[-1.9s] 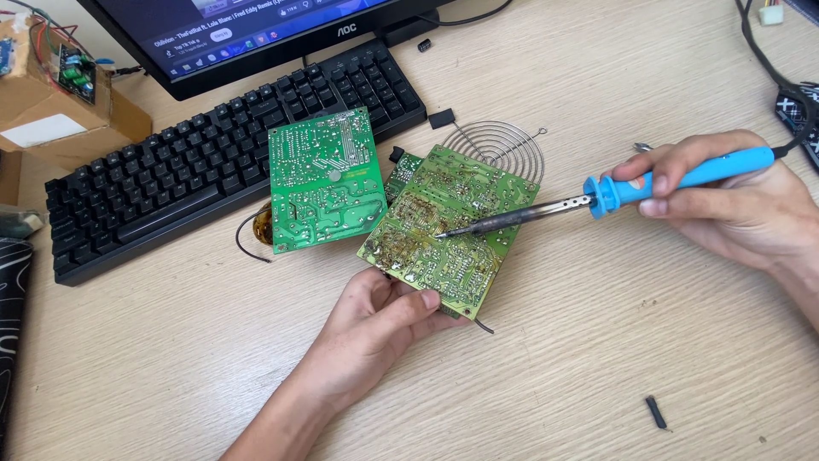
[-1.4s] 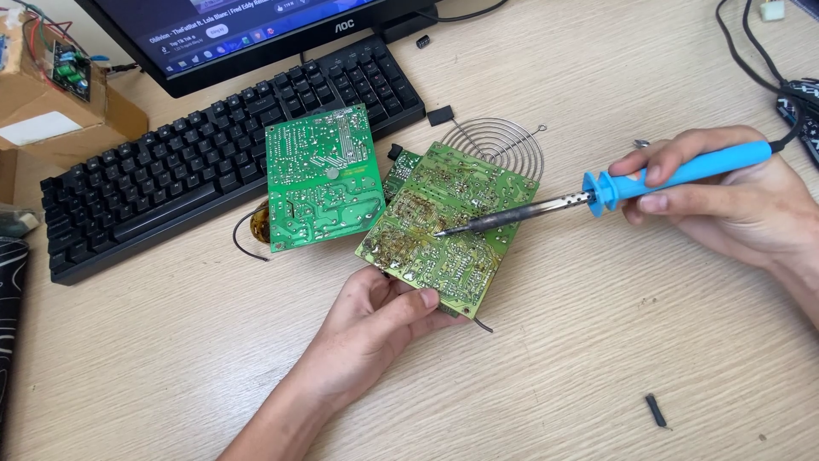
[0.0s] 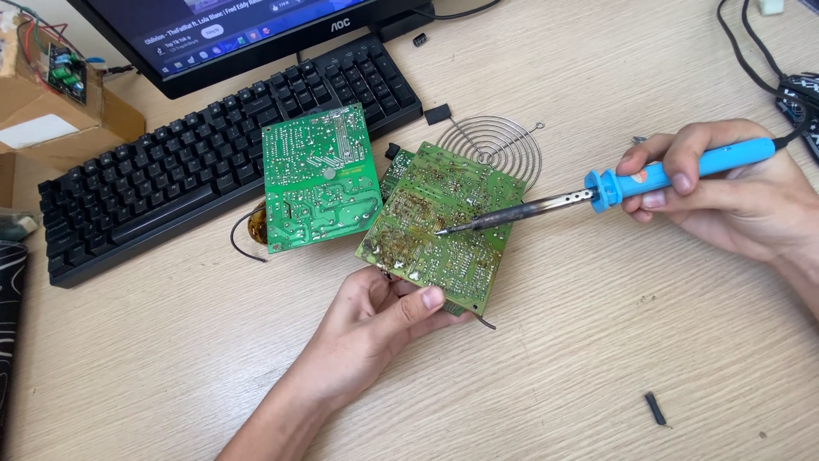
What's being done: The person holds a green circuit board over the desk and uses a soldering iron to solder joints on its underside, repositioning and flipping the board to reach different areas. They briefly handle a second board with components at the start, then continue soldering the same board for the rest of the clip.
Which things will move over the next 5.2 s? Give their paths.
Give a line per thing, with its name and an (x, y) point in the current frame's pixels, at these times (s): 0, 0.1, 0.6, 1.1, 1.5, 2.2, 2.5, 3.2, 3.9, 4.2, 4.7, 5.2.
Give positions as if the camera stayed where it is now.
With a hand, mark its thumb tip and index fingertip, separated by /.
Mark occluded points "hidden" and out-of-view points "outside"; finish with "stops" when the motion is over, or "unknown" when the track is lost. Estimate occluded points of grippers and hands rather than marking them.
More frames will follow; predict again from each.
blue soldering iron: (605, 190) (602, 190) (601, 190) (595, 191) (595, 189) (597, 191) (598, 190) (597, 183) (597, 183) (598, 186) (592, 177) (593, 173)
right hand: (660, 208)/(685, 194) (656, 209)/(686, 195) (654, 209)/(684, 195) (646, 203)/(669, 183) (648, 202)/(671, 181) (650, 205)/(676, 185) (651, 207)/(675, 185) (651, 193)/(655, 166) (652, 193)/(656, 168) (653, 194)/(660, 169) (643, 165)/(636, 144) (644, 154)/(632, 143)

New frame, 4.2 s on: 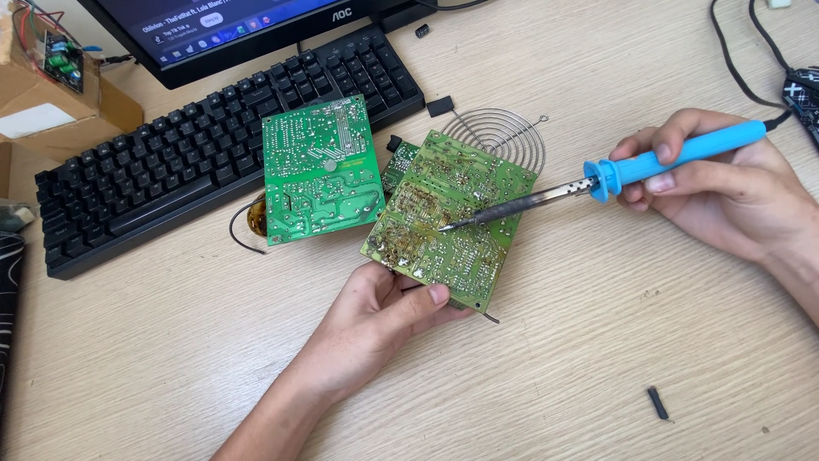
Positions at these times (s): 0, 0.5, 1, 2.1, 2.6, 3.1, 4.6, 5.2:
blue soldering iron: (603, 179) (597, 170) (597, 166) (593, 166) stops
left hand: (444, 290)/(453, 247) (445, 291)/(454, 250) (444, 290)/(457, 259) (445, 291)/(456, 254) (434, 277)/(454, 264) (419, 265)/(453, 247) (418, 273)/(445, 262) (419, 272)/(445, 264)
right hand: (658, 188)/(666, 162) (649, 159)/(642, 137) (650, 148)/(638, 136) (647, 148)/(634, 134) (647, 150)/(634, 137) (647, 149)/(634, 136) (644, 162)/(632, 137) (642, 155)/(627, 138)

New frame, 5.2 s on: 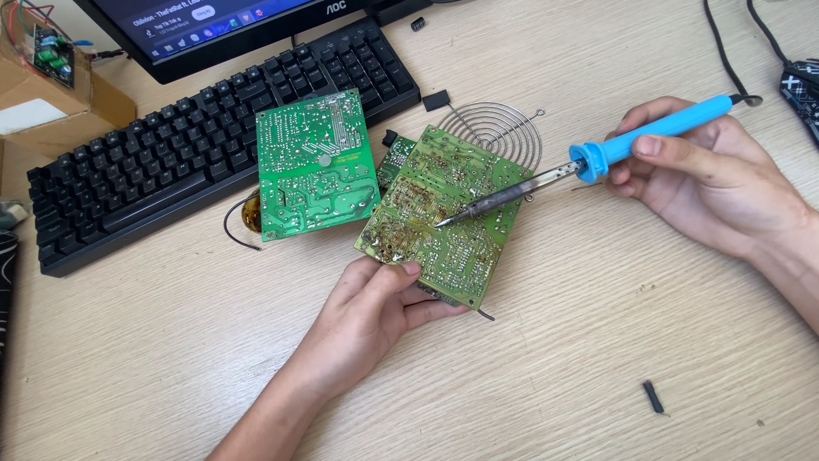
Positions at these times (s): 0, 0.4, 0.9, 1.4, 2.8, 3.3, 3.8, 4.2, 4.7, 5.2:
right hand: (639, 148)/(624, 130) (640, 141)/(626, 131) (639, 131)/(618, 135) (639, 133)/(617, 136) (635, 133)/(612, 139) stops

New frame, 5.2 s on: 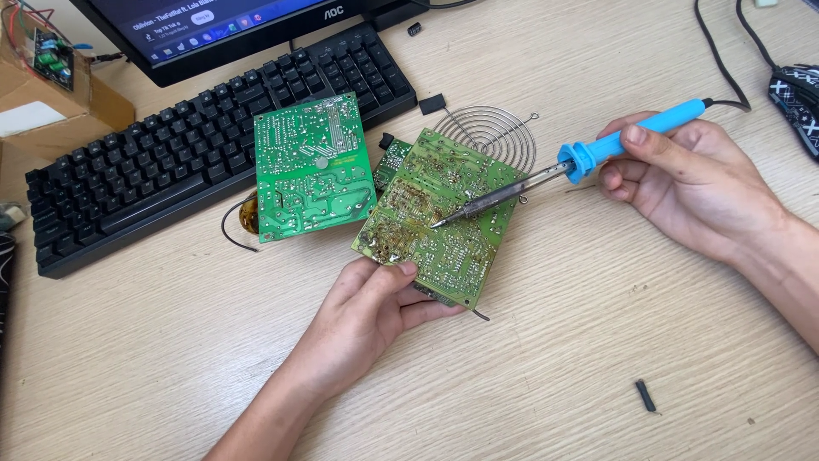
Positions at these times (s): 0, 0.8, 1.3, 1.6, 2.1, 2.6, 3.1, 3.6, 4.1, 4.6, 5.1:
olive green circuit board: (440, 219) (486, 255) stops
blue soldering iron: (573, 161) (682, 214) (679, 216) (669, 206) (677, 159) (667, 165) (652, 162) (653, 159) (663, 157) (643, 167) (617, 165)
left hand: (412, 267)/(438, 264) (438, 295)/(454, 307) (438, 295)/(459, 306) (438, 296)/(463, 306) (439, 294)/(465, 298) (436, 293)/(462, 292) (436, 294)/(459, 298) (437, 292)/(456, 298) (437, 292)/(461, 294) (437, 293)/(461, 300) (436, 294)/(459, 303)
right hand: (626, 134)/(603, 142) (723, 209)/(754, 146) (712, 195)/(705, 166) (696, 181)/(679, 165) (709, 135)/(706, 124) (689, 133)/(678, 140) (678, 132)/(666, 141) (673, 130)/(662, 140) (684, 126)/(673, 137) (660, 141)/(650, 150) (630, 139)/(631, 160)

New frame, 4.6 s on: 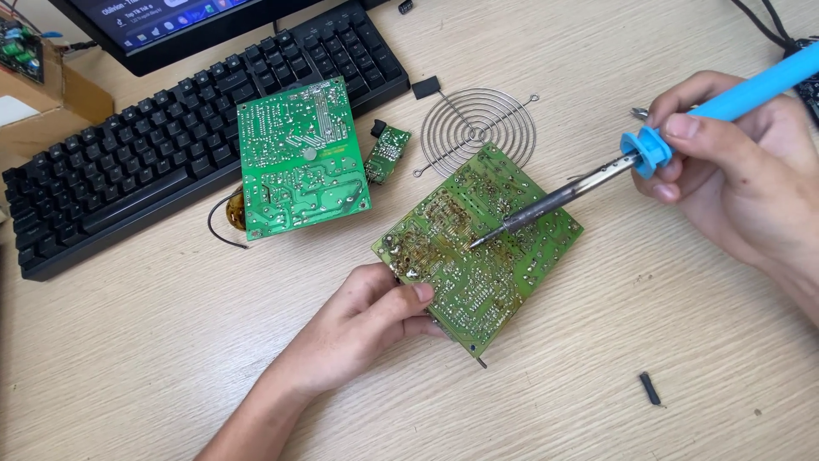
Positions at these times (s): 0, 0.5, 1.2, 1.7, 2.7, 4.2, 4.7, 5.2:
blue soldering iron: (645, 152) (617, 150) (616, 153) (615, 154) (614, 156) (596, 161) stops
right hand: (663, 124)/(652, 134) (632, 122)/(632, 145) (631, 124)/(631, 147) (629, 125)/(627, 148) (630, 128)/(629, 152) (610, 134)/(618, 163) (610, 131)/(630, 166) (617, 124)/(619, 151)

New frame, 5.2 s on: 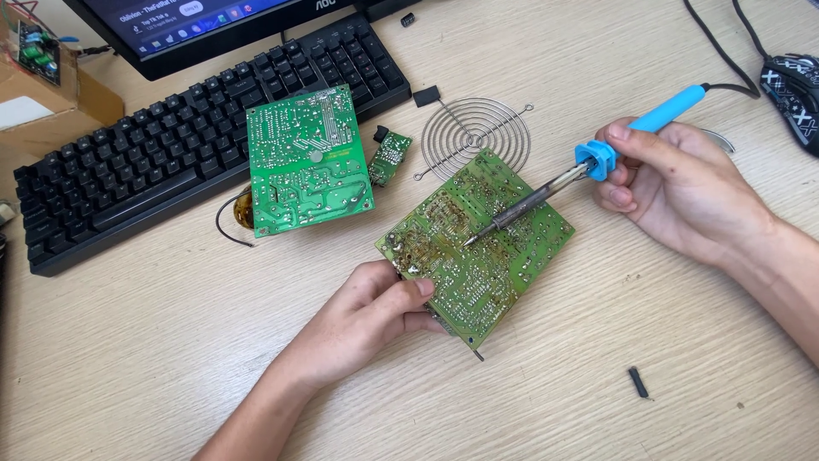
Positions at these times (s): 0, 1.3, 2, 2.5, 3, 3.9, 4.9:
olive green circuit board: (475, 247) (475, 247) (475, 248) (476, 248) (477, 248) (476, 248) (464, 232)
blue soldering iron: (592, 161) (583, 164) (577, 162) (578, 163) (581, 160) (581, 158) (676, 87)
left hand: (431, 284)/(455, 292) (432, 284)/(456, 292) (432, 286)/(458, 291) (431, 285)/(454, 284) (433, 285)/(457, 291) (432, 286)/(457, 289) (486, 349)/(443, 311)
right hand: (607, 132)/(610, 156) (599, 143)/(594, 157) (605, 152)/(590, 144) (608, 145)/(590, 140) (610, 141)/(596, 135) (610, 140)/(596, 136) (719, 59)/(703, 59)

